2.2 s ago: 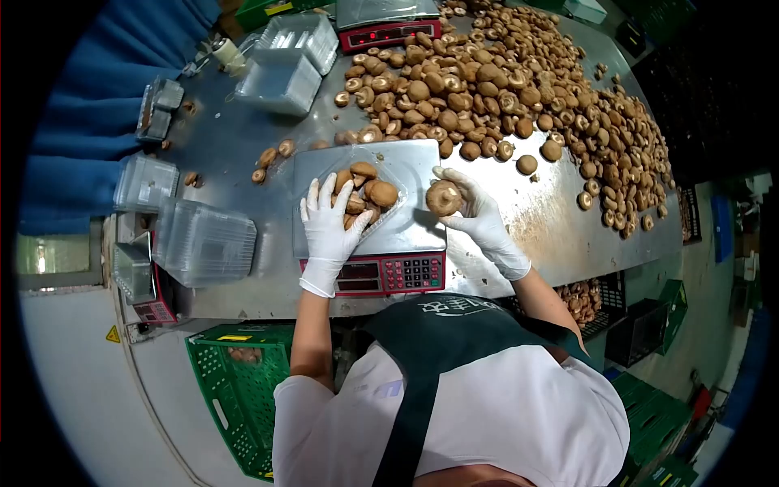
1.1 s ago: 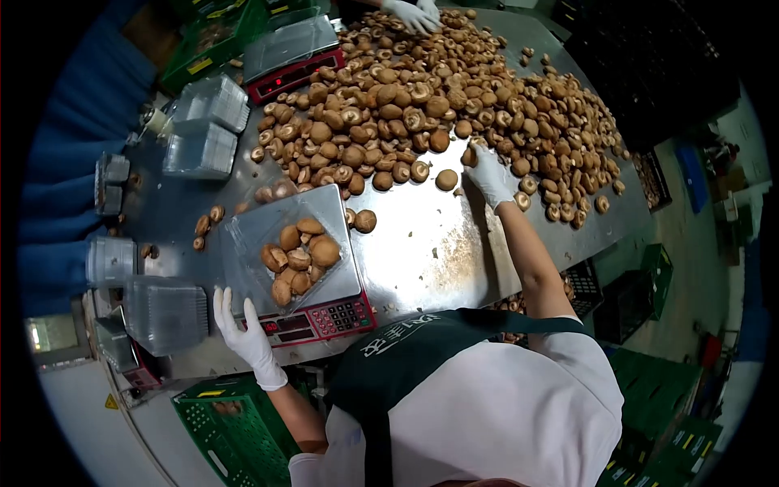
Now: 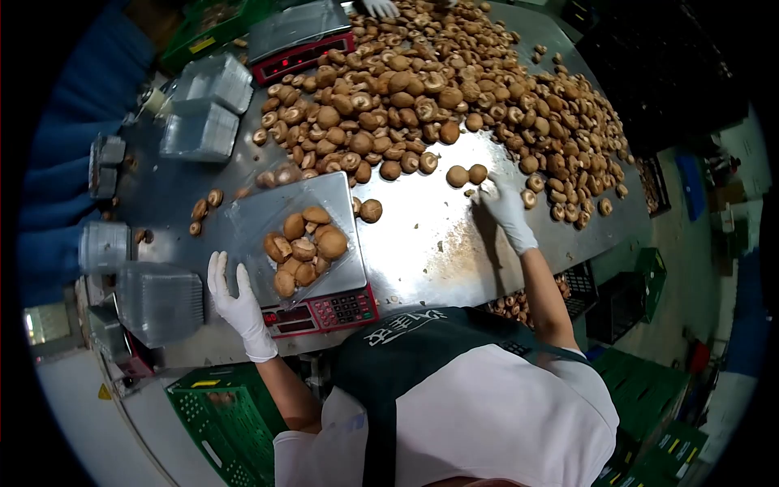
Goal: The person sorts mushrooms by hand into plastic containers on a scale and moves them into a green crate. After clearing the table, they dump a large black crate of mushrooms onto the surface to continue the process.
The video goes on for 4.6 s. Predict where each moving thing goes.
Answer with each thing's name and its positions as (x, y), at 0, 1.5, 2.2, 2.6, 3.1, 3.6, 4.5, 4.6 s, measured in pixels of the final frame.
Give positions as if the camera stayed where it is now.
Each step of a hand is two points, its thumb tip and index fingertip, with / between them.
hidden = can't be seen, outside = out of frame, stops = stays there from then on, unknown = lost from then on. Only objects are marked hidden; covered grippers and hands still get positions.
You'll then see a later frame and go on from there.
large brown mushroom: (331, 243) (331, 243) (331, 243) (331, 243) (331, 243) (331, 243) (446, 183) (439, 197)
left hand: (239, 269)/(223, 254) (287, 294)/(269, 269) (294, 297)/(270, 270) (237, 269)/(224, 257) (216, 227)/(218, 222) (216, 282)/(217, 261) (205, 258)/(205, 248) (207, 247)/(209, 238)
right hand: (482, 192)/(488, 175) (289, 256)/(270, 213) (342, 319)/(346, 306) (408, 262)/(409, 250) (366, 222)/(367, 207) (352, 217)/(346, 201) (434, 194)/(437, 173) (430, 210)/(431, 186)

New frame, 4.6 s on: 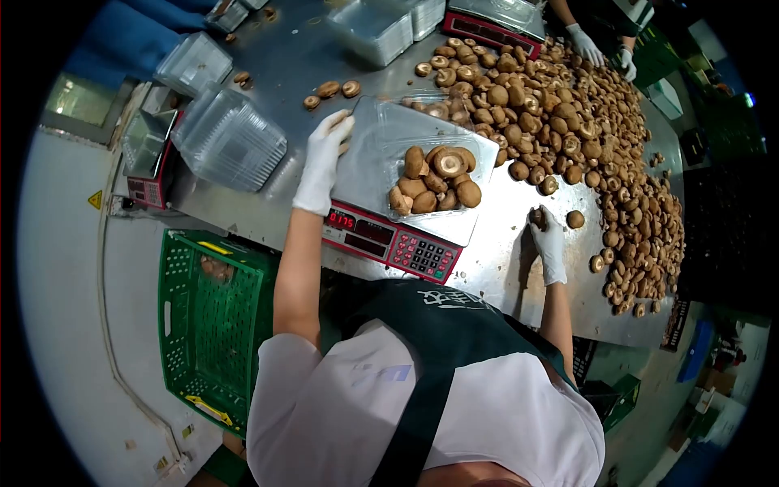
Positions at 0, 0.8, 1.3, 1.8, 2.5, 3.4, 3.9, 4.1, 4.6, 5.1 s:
clear plastic clamshell container: (433, 170) (432, 178) (432, 178) (433, 179) (436, 163) (451, 154) (440, 167) (440, 169) (447, 168) (447, 168)
mushroom with pale ringed underside: (449, 163) (449, 162) (451, 162) (448, 159) (445, 143) (448, 138) (450, 155) stops
left hand: (349, 117)/(348, 113) (386, 210)/(379, 198) (384, 200)/(386, 198) (386, 204)/(378, 208) (418, 192)/(425, 142) (437, 194)/(427, 155) (409, 106)/(406, 71) (419, 170)/(434, 141) (421, 192)/(431, 166) (415, 198)/(435, 182)
right hand: (530, 223)/(541, 205) (483, 200)/(482, 196) (487, 199)/(485, 198) (490, 196)/(488, 193) (474, 191)/(480, 191) (451, 186)/(450, 192) (448, 208)/(445, 211) (452, 212)/(448, 221) (450, 196)/(453, 175) (443, 198)/(444, 165)

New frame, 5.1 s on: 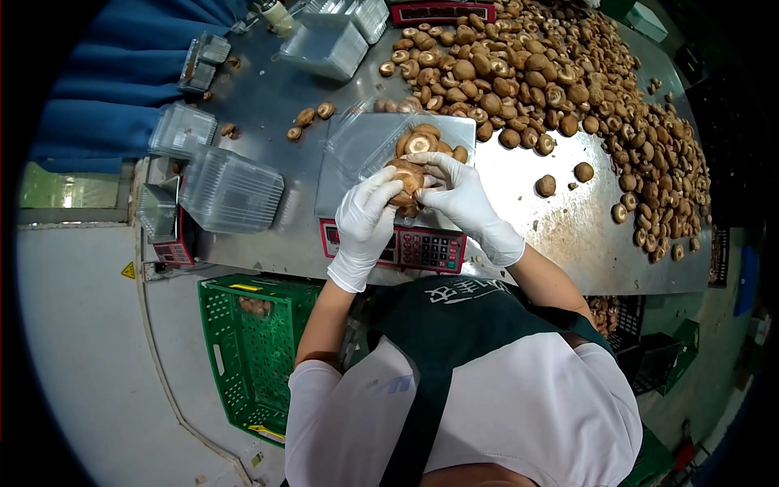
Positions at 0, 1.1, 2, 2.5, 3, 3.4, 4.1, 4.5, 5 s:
clear plastic clamshell container: (411, 164) (413, 167) (412, 163) (367, 264) (307, 285) (248, 336) hidden hidden hidden
clear plastic clamshell container: hidden hidden hidden hidden hidden hidden (206, 195) (225, 185) (235, 171)
left hand: (389, 201)/(397, 182) (306, 141)/(316, 143) (384, 216)/(376, 210) (320, 260)/(307, 247) (302, 306)/(290, 288) (239, 339)/(244, 345) (190, 237)/(180, 228) (226, 202)/(220, 196) (238, 168)/(233, 163)
right hand: (414, 194)/(408, 161) (514, 156)/(506, 152) (466, 172)/(467, 168) (409, 214)/(401, 211) (340, 300)/(325, 285) (329, 290)/(323, 283) (341, 279)/(343, 272) (382, 278)/(384, 270) (433, 274)/(431, 267)

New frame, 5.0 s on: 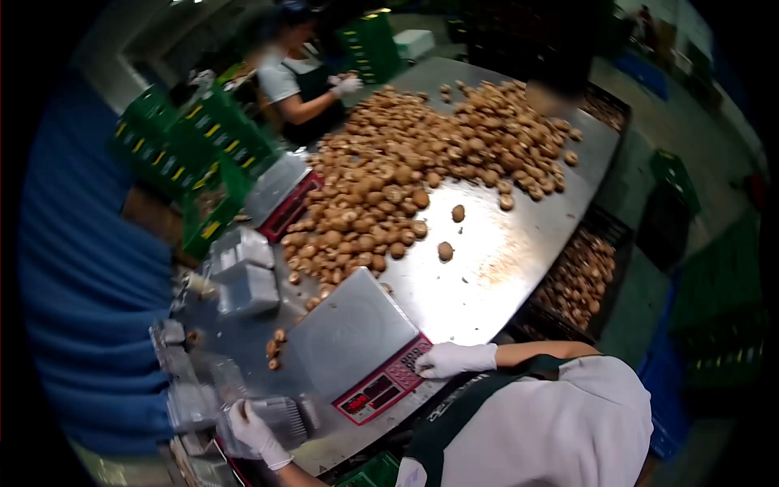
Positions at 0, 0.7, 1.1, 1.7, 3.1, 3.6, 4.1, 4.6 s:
clear plastic clamshell container: (250, 408) (333, 336) stops
heap of brown mushrooms: (414, 164) (414, 164) (414, 164) (414, 164) (419, 183) (413, 184) (423, 192) (423, 192)
left hand: (249, 404)/(244, 402) (358, 351)/(345, 343) (428, 280)/(420, 269) (518, 232)/(513, 216) (499, 185)/(486, 170) (442, 201)/(419, 179) (478, 258)/(463, 233) (479, 304)/(466, 288)
right hand: (423, 376)/(420, 373) (480, 305)/(475, 303) (505, 240)/(500, 238) (586, 153)/(585, 154) (440, 135)/(435, 126) (447, 139)/(445, 132) (477, 224)/(466, 203) (500, 273)/(486, 268)

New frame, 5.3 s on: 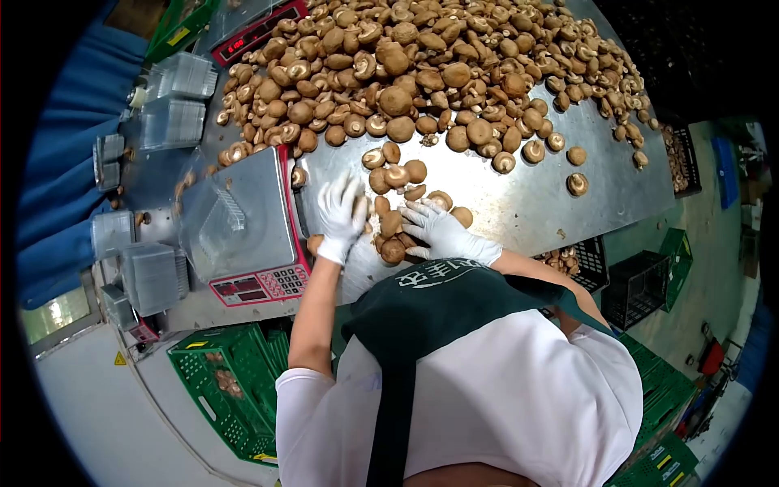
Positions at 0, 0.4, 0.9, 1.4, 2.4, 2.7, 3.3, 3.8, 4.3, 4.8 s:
handful of brown mushrooms: hidden (409, 237) (409, 237) (409, 237) (409, 237) (409, 237) (409, 237) (409, 237) (410, 232) (423, 218)
left hand: (365, 200)/(360, 180) (387, 197)/(382, 171) (361, 239)/(337, 214) (370, 165)/(361, 152) (389, 258)/(374, 221) (388, 213)/(369, 182) (342, 216)/(326, 199) (404, 254)/(405, 226) (389, 231)/(389, 211) (414, 227)/(405, 199)
right hand: (410, 248)/(405, 224) (430, 186)/(432, 161) (443, 194)/(441, 178) (434, 149)/(430, 140) (473, 189)/(468, 180) (560, 238)/(555, 228) (370, 172)/(367, 168) (484, 185)/(468, 187) (423, 229)/(412, 205) (429, 211)/(422, 188)

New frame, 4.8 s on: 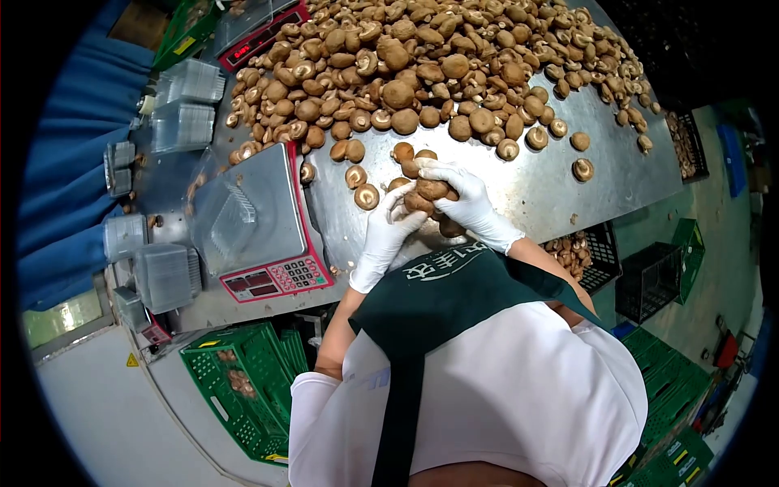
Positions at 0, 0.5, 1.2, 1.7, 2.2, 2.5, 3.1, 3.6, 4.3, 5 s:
handful of brown mushrooms: (425, 195) (407, 196) hidden hidden hidden hidden hidden hidden hidden hidden
round brown mushroom: hidden hidden (515, 137) (515, 137) (515, 137) (505, 143) (480, 199) hidden hidden hidden
cluster of brown mushrooms: hidden hidden (415, 193) (415, 193) (415, 193) (415, 193) (415, 193) (393, 188) (401, 183) (379, 186)
left hand: (420, 212)/(410, 186) (411, 209)/(399, 182) (457, 178)/(444, 127) (417, 199)/(412, 177) (374, 187)/(369, 166) (374, 206)/(362, 179) (404, 249)/(369, 198) (362, 202)/(351, 175) (366, 183)/(368, 168) (355, 218)/(350, 202)
right hand: (434, 196)/(426, 173) (560, 223)/(560, 207) (472, 162)/(476, 126) (466, 178)/(464, 151) (438, 173)/(433, 146) (495, 152)/(499, 131) (477, 239)/(482, 179) (421, 213)/(408, 171) (437, 180)/(434, 164) (394, 150)/(390, 154)

